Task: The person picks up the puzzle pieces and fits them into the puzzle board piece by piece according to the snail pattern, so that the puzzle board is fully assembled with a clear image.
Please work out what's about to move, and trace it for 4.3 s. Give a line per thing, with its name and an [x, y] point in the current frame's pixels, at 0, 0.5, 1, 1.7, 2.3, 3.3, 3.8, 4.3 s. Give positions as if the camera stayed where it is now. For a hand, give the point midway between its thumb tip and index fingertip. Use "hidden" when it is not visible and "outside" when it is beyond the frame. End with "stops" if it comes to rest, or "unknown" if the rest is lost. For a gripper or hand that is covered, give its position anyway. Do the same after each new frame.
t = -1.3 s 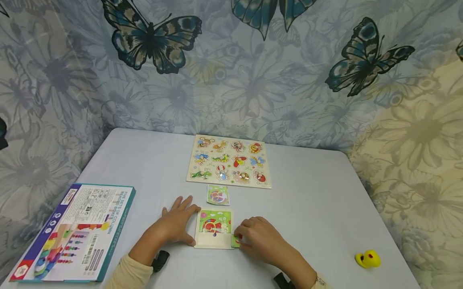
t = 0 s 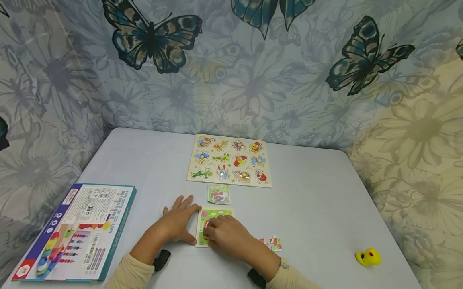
red and blue jigsaw edge piece: [263, 242] [263, 242] [263, 242] [263, 242] [263, 242] [260, 245] [252, 243] [221, 237]
right hand: [212, 239] [211, 239] [211, 239] [215, 241] [257, 244] [267, 248] [260, 244] [230, 240]

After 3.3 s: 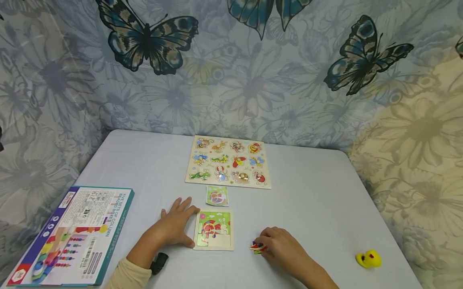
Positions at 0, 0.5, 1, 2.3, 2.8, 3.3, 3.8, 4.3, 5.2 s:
red and blue jigsaw edge piece: [258, 247] [250, 245] [219, 239] [212, 241] stops
red and green jigsaw corner piece: [275, 246] [275, 246] [275, 246] [275, 246] [275, 246] [275, 246] [275, 246] [276, 248] [247, 243]
right hand: [266, 250] [259, 247] [228, 243] [219, 242] [222, 243] [251, 242] [274, 250] [280, 250] [253, 245]

